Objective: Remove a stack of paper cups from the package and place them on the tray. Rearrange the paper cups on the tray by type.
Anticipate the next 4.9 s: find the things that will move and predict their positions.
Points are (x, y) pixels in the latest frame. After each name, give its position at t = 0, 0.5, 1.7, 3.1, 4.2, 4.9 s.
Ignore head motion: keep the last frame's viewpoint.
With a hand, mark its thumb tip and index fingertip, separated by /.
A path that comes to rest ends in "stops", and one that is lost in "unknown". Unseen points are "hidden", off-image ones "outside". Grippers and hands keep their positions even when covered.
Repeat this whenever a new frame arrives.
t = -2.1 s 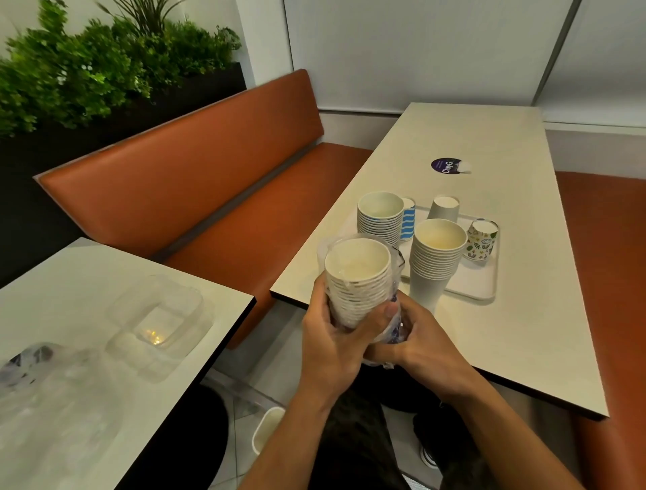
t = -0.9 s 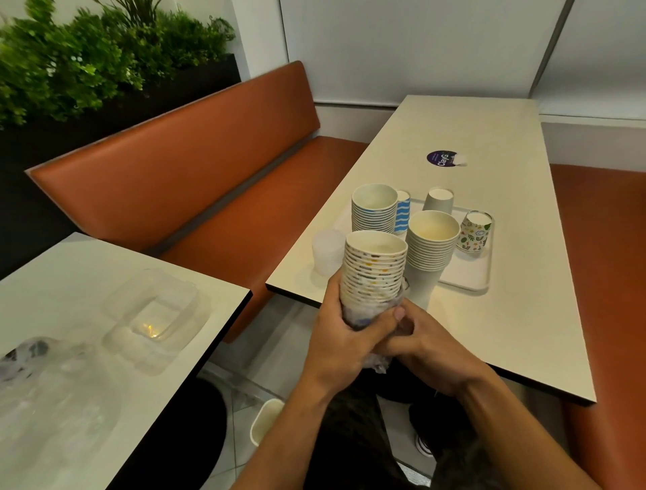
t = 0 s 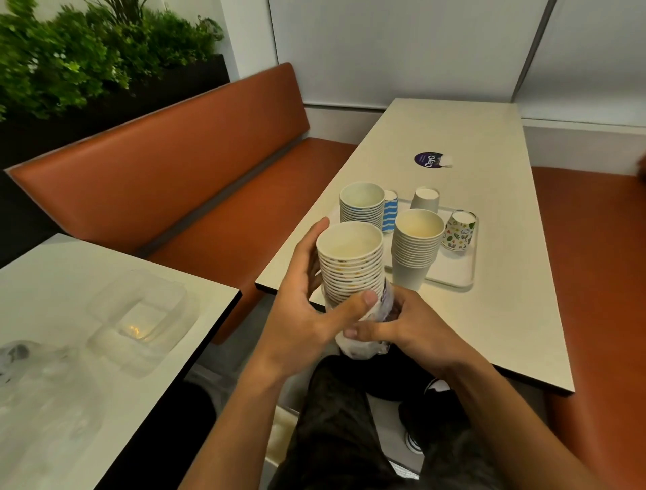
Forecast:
stack of patterned paper cups: (353, 275) (368, 277) (499, 252) (472, 271) stops
clear plastic cup sleeve: (365, 328) (395, 334) (499, 352) (573, 282) (123, 298) outside
left hand: (367, 299)/(328, 227) (384, 315)/(350, 232) (519, 288)/(482, 238) (487, 312)/(457, 267) outside outside
right hand: (348, 332)/(344, 285) (378, 348)/(371, 292) (481, 337)/(483, 350) (568, 265)/(532, 282) (207, 303)/(218, 317) (57, 372)/(71, 373)

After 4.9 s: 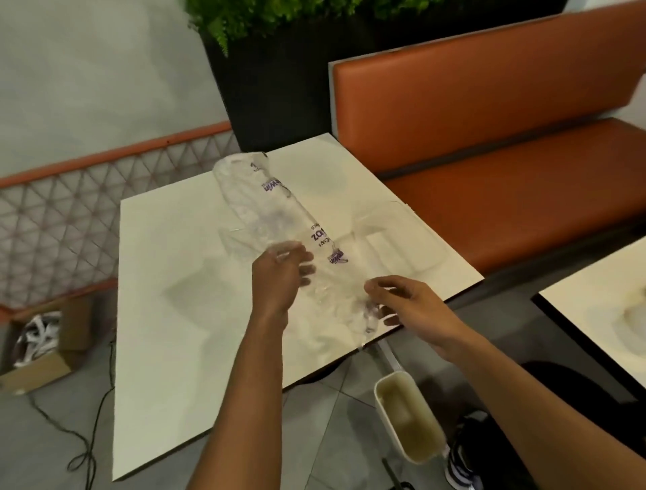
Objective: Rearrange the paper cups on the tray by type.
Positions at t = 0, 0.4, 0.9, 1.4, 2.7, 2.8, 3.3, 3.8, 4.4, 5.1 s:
clear plastic cup sleeve: (303, 237) (318, 256) (322, 243) (332, 244) (519, 345) (519, 345) hidden hidden hidden hidden
left hand: (303, 248)/(301, 247) (321, 256)/(311, 265) (335, 272)/(310, 259) (344, 274)/(324, 259) outside outside outside outside outside unknown
right hand: (367, 283)/(365, 286) (330, 319)/(352, 284) (340, 283)/(343, 293) (346, 303)/(367, 277) outside outside outside outside unknown

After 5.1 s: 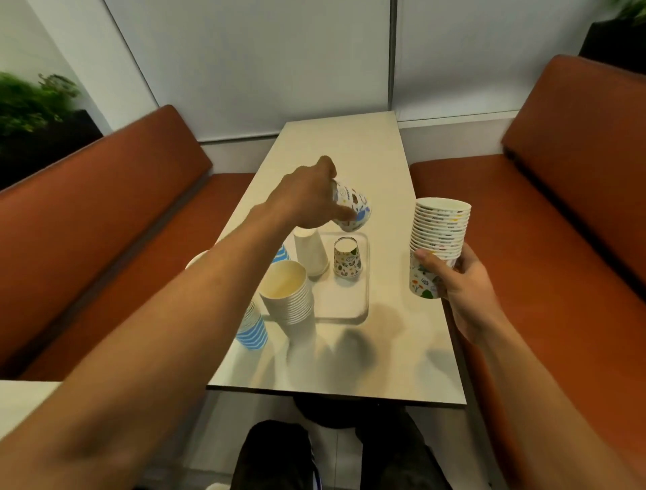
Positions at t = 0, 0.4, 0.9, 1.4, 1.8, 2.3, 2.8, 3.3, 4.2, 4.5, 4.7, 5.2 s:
stack of patterned paper cups: (437, 245) (426, 244) (420, 247) (409, 244) (407, 228) (384, 279) (381, 295) (394, 288) (412, 253) (407, 253) (400, 252) (384, 245)
patterned paper cup: (349, 206) (350, 237) (349, 258) (350, 253) (347, 254) (347, 254) (347, 254) (347, 254) (347, 254) hidden hidden hidden
patterned paper cup: hidden hidden hidden hidden hidden hidden hidden hidden (349, 235) (350, 259) (351, 259) (349, 248)
left hand: (355, 211)/(334, 174) (350, 246)/(342, 214) (352, 264)/(352, 234) (359, 251)/(361, 216) (370, 169)/(357, 147) (361, 296)/(341, 274) (355, 300)/(341, 269) (380, 254)/(362, 231) (360, 236)/(348, 207) (358, 260)/(352, 228) (364, 256)/(353, 228) (390, 198)/(374, 208)
right hand: (418, 256)/(428, 235) (407, 254)/(420, 234) (404, 257)/(417, 239) (393, 252)/(405, 233) (396, 243)/(401, 217) (382, 295)/(389, 262) (383, 308)/(391, 277) (393, 301)/(397, 265) (405, 260)/(420, 248) (400, 260)/(412, 252) (394, 260)/(407, 250) (375, 253)/(392, 238)

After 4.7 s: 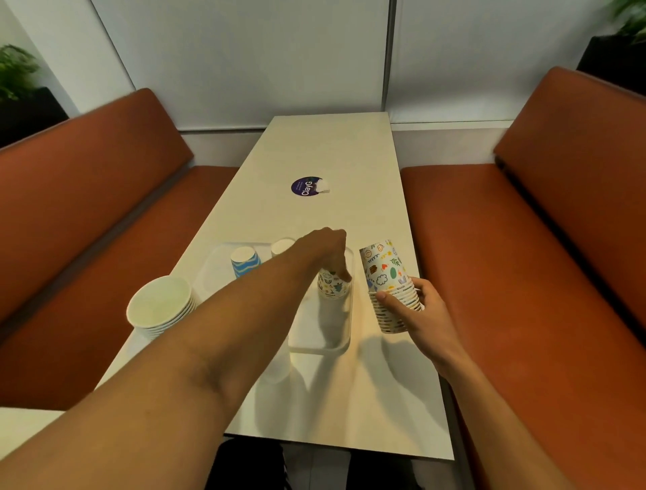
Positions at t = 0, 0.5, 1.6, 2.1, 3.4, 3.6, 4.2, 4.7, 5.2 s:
stack of patterned paper cups: (390, 285) (372, 277) (388, 277) (377, 272) (377, 279) (372, 278) (373, 272) (379, 272) (380, 273)
patterned paper cup: hidden hidden hidden hidden hidden hidden (365, 249) (328, 233) (331, 269)
left hand: (348, 279)/(338, 245) (381, 224)/(362, 230) (339, 267)/(333, 241) (381, 221)/(361, 232) (353, 240)/(338, 215) (380, 231)/(365, 231) (374, 246)/(367, 227) (336, 236)/(327, 208) (344, 256)/(334, 223)
right hand: (382, 294)/(397, 278) (361, 287)/(380, 265) (379, 281)/(391, 273) (373, 278)/(374, 270) (367, 292)/(377, 275) (362, 292)/(373, 273) (353, 304)/(368, 268) (362, 305)/(381, 272) (364, 305)/(381, 273)

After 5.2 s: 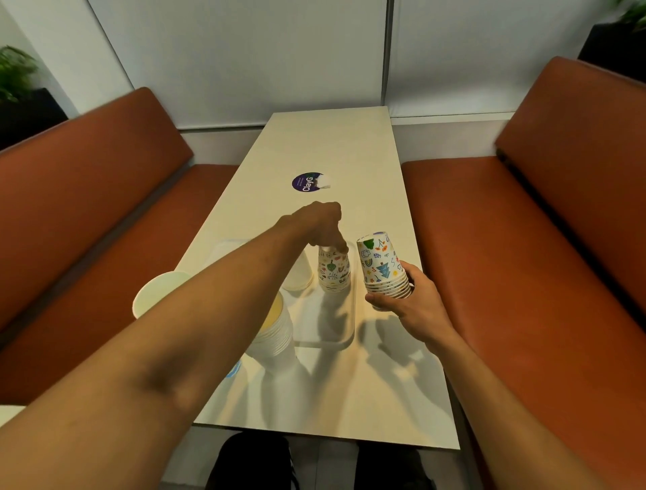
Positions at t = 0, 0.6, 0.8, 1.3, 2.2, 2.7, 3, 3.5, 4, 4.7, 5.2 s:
patterned paper cup: hidden (369, 247) (361, 229) (334, 250) (334, 266) (334, 266) hidden hidden hidden hidden hidden
patterned paper cup: hidden hidden hidden hidden (364, 251) (331, 230) (333, 259) (334, 260) (334, 260) hidden hidden
patterned paper cup: hidden hidden hidden hidden hidden hidden hidden (368, 251) (345, 214) (329, 260) (329, 260)
left hand: (347, 250)/(336, 217) (373, 233)/(362, 231) (364, 211)/(351, 215) (344, 241)/(329, 227) (371, 229)/(351, 238) (345, 222)/(322, 211) (347, 250)/(329, 231) (387, 214)/(367, 222) (358, 194)/(339, 187) (354, 203)/(341, 193) (359, 203)/(345, 206)
right hand: (367, 299)/(384, 267) (357, 293)/(374, 258) (359, 297)/(377, 265) (362, 301)/(380, 275) (353, 296)/(381, 265) (365, 293)/(394, 270) (364, 291)/(393, 266) (358, 290)/(386, 258) (366, 290)/(395, 260) (359, 284)/(389, 255) (354, 283)/(383, 253)

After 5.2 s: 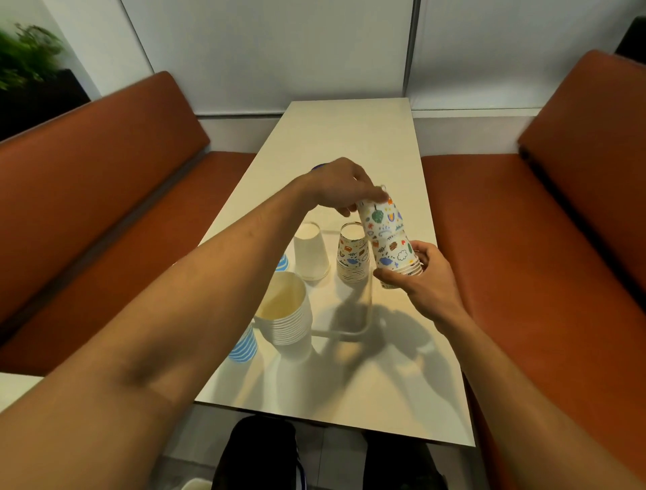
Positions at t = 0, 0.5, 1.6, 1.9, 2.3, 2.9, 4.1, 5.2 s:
stack of patterned paper cups: (397, 256) (403, 250) (390, 262) (394, 259) (394, 257) (390, 255) (400, 245) (391, 238)
patterned paper cup: (381, 214) (353, 224) (352, 250) (352, 250) hidden hidden hidden hidden
patterned paper cup: hidden hidden (374, 233) (352, 206) (353, 242) (352, 248) (352, 248) hidden
patterned paper cup: hidden hidden hidden hidden hidden (384, 243) (348, 179) (354, 245)
left hand: (384, 195)/(369, 196) (367, 214)/(354, 193) (381, 216)/(366, 218) (362, 194)/(342, 183) (373, 227)/(349, 214) (403, 231)/(379, 228) (363, 179)/(338, 162) (393, 207)/(378, 210)
right hand: (375, 275)/(405, 246) (382, 270)/(414, 245) (367, 278)/(398, 243) (373, 280)/(406, 250) (370, 279)/(406, 247) (366, 263)/(404, 240) (385, 272)/(413, 247) (378, 262)/(402, 233)

